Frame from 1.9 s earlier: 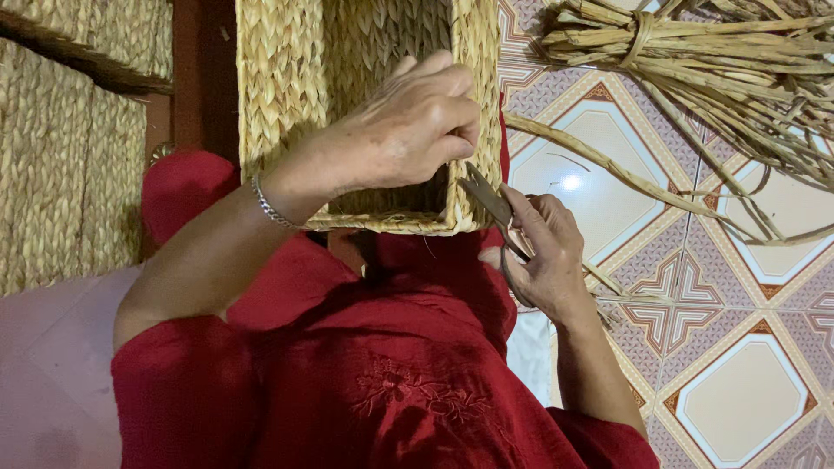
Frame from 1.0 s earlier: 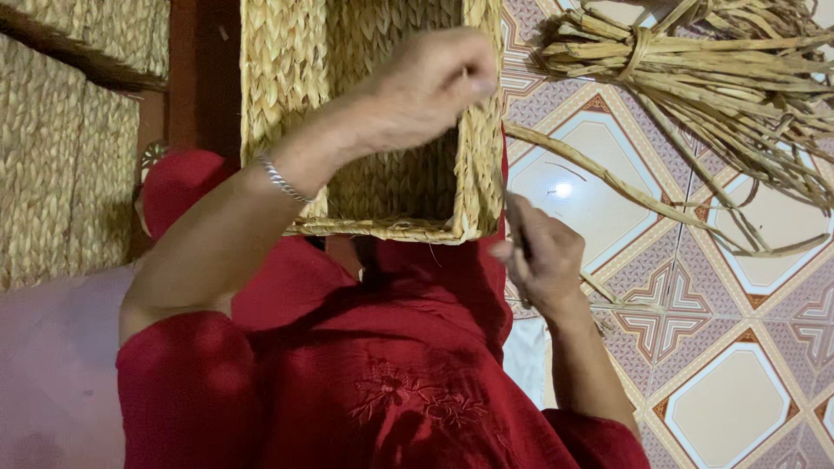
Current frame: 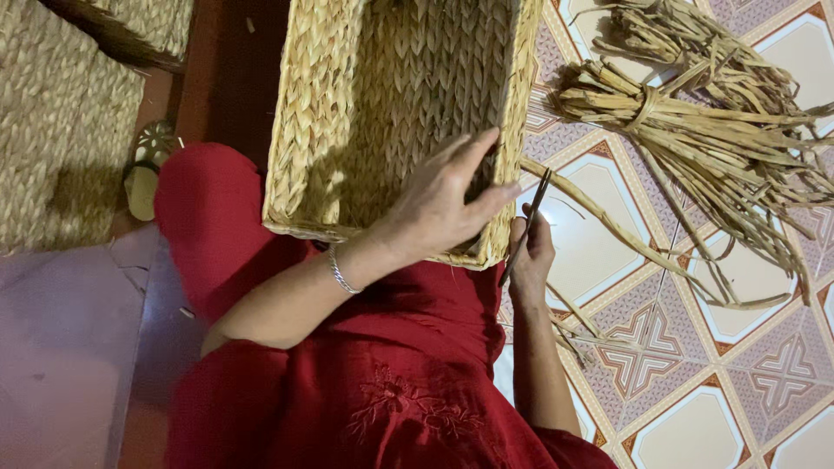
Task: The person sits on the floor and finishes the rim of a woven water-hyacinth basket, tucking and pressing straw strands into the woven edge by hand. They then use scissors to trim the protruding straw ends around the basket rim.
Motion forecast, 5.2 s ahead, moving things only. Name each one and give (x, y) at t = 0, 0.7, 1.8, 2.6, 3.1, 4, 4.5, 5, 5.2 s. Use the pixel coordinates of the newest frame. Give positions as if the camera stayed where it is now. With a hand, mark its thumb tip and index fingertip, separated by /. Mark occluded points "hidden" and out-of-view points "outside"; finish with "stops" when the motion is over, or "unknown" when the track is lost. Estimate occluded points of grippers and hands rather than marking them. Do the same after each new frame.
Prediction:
rectangular woven water-hyacinth basket: (401, 111) (414, 100) (364, 140) (381, 106) (410, 84) (362, 74) stops
dark metal scissors: (528, 221) (529, 213) (516, 143) (521, 85) (617, 111) (474, 162) (464, 157) (481, 160) (481, 165)
left hand: (515, 191)/(494, 130) (501, 180)/(506, 145) unknown
right hand: (517, 219)/(525, 205) (516, 210)/(522, 195) (505, 149)/(501, 137) (521, 68)/(501, 50) (628, 87)/(623, 71) (467, 159)/(455, 163) (448, 156)/(443, 150) (465, 178)/(463, 148) (464, 181)/(464, 149)

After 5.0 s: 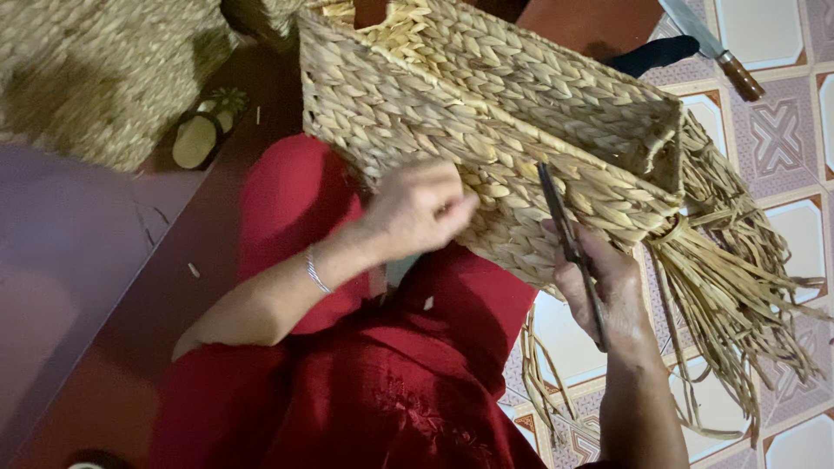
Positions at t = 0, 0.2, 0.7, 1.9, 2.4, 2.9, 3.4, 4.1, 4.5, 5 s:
rectangular woven water-hyacinth basket: (489, 133) (489, 133) (486, 144) (524, 135) (524, 143) (504, 138) (510, 151) (514, 134) (507, 141) (533, 115)
dark metal scissors: (571, 248) (567, 251) (608, 284) (706, 233) (692, 229) (694, 234) (690, 230) (689, 231) (693, 235) (702, 211)
left hand: (470, 191)/(451, 197) (434, 112)/(427, 102) (459, 92)/(446, 98) unknown
right hand: (553, 259)/(552, 230) (550, 261)/(549, 230) (626, 313)/(585, 262) (690, 219)/(691, 225) (691, 209)/(686, 220) (684, 214)/(680, 227) (679, 214)/(676, 223) (694, 217)/(677, 228) (684, 219)/(680, 228) (707, 179)/(701, 188)

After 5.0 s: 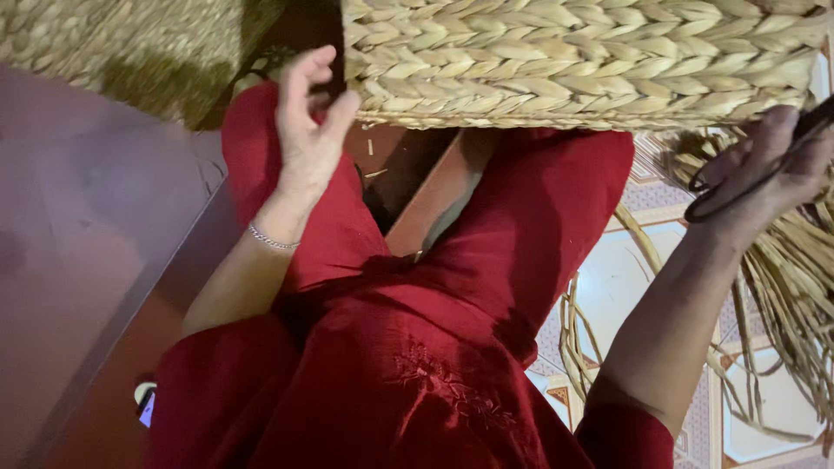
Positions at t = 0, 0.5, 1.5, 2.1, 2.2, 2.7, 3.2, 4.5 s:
rectangular woven water-hyacinth basket: (580, 46) (567, 11) outside outside outside outside outside outside
dark metal scissors: (779, 154) (763, 120) (492, 72) (451, 79) (441, 69) (423, 53) (412, 48) outside
left hand: (351, 93)/(330, 56) (377, 71)/(375, 59) (355, 6)/(350, 6) (376, 24)/(373, 17) (378, 25)/(375, 17) (380, 26)/(377, 16) (376, 25)/(372, 19) outside
right hand: (791, 113)/(781, 125) (804, 13)/(783, 15) (476, 78)/(478, 67) (435, 62)/(430, 91) (426, 50)/(422, 85) (409, 23)/(406, 77) (389, 26)/(402, 68) outside

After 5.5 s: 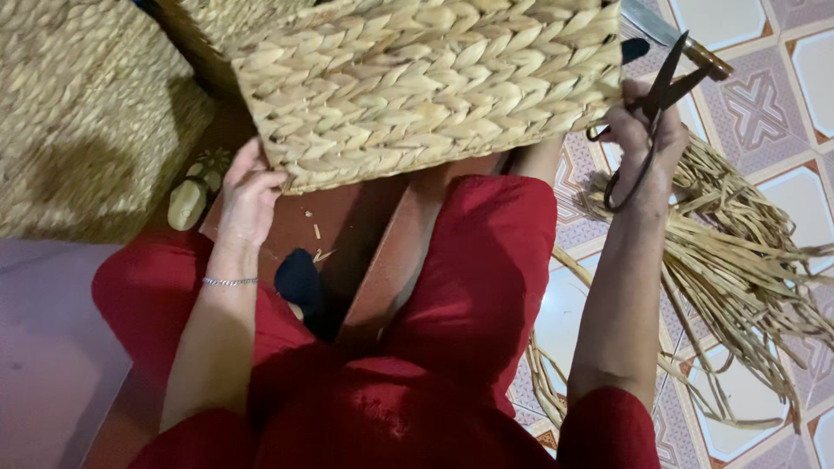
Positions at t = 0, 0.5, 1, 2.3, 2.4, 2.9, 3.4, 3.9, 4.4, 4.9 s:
rectangular woven water-hyacinth basket: (430, 85) (451, 158) (453, 138) (395, 165) (395, 170) (401, 172) (369, 152) (355, 129) (361, 123) (232, 152)
dark metal scissors: (649, 115) (643, 223) (627, 241) hidden hidden hidden hidden (515, 177) (509, 187) (400, 215)
left hand: (279, 162)/(275, 123) (246, 141)/(279, 145) (311, 187)/(301, 149) (242, 198)/(235, 166) (244, 199)/(237, 169) (241, 200)/(233, 168) (224, 167)/(216, 141) (238, 141)/(240, 145) (272, 163)/(274, 147) (143, 162)/(148, 145)
right hand: (615, 113)/(630, 88) (639, 206)/(626, 194) (613, 202)/(611, 191) (519, 151)/(509, 127) (526, 151)/(518, 127) (544, 161)/(529, 149) (532, 154)/(502, 144) (487, 152)/(499, 144) (459, 189)/(492, 167) (350, 229)/(377, 199)

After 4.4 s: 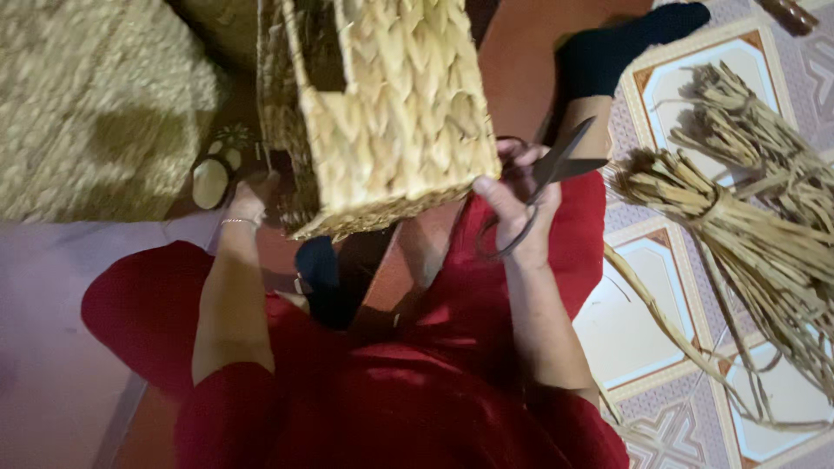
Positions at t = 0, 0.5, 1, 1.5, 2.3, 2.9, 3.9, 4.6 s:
rectangular woven water-hyacinth basket: (371, 104) (219, 150) (237, 142) (230, 139) (224, 131) (241, 100) (371, 123) (322, 140)
dark metal scissors: (537, 182) (409, 216) (398, 208) (350, 193) (373, 155) (401, 159) (502, 222) (495, 230)
left hand: (281, 146)/(283, 128) (119, 167)/(120, 149) (304, 178)/(301, 175) (285, 143)/(277, 141) (133, 101)/(141, 102) (101, 36)/(156, 40) (303, 201)/(327, 190) (311, 287)/(326, 257)
right hand: (478, 184)/(518, 159) (355, 229)/(384, 198) (369, 241)/(372, 177) (351, 222)/(347, 160) (370, 190)/(372, 130) (379, 174)/(387, 149) (475, 227)/(491, 211) (482, 218)/(484, 213)

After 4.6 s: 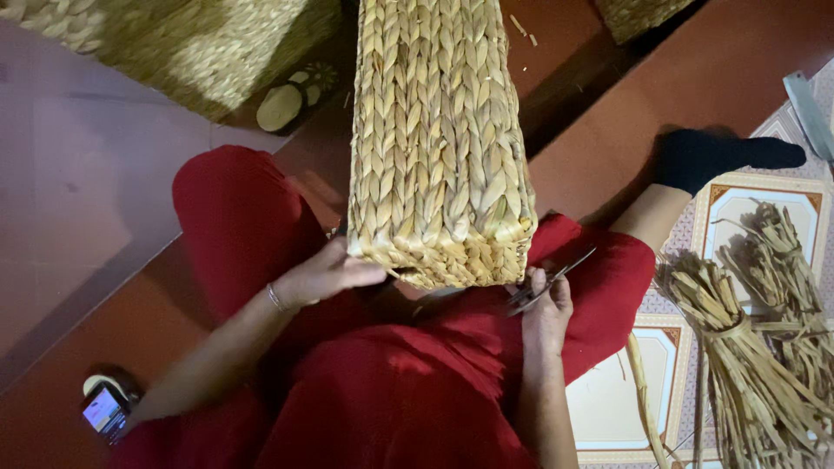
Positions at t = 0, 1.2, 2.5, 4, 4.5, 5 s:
rectangular woven water-hyacinth basket: (438, 141) (499, 215) (511, 329) (519, 302) (519, 266) (514, 258)
dark metal scissors: (547, 283) (581, 339) (562, 451) (612, 401) (625, 350) (621, 316)
left hand: (377, 269)/(395, 246) (408, 293)/(425, 246) (502, 388)/(507, 378) (435, 203)/(450, 194) (604, 260)/(610, 272) (632, 250)/(614, 245)
right hand: (540, 268)/(543, 264) (567, 336)/(573, 314) (546, 468)/(584, 432) (579, 407)/(623, 376) (591, 355)/(637, 334) (593, 326)/(644, 304)

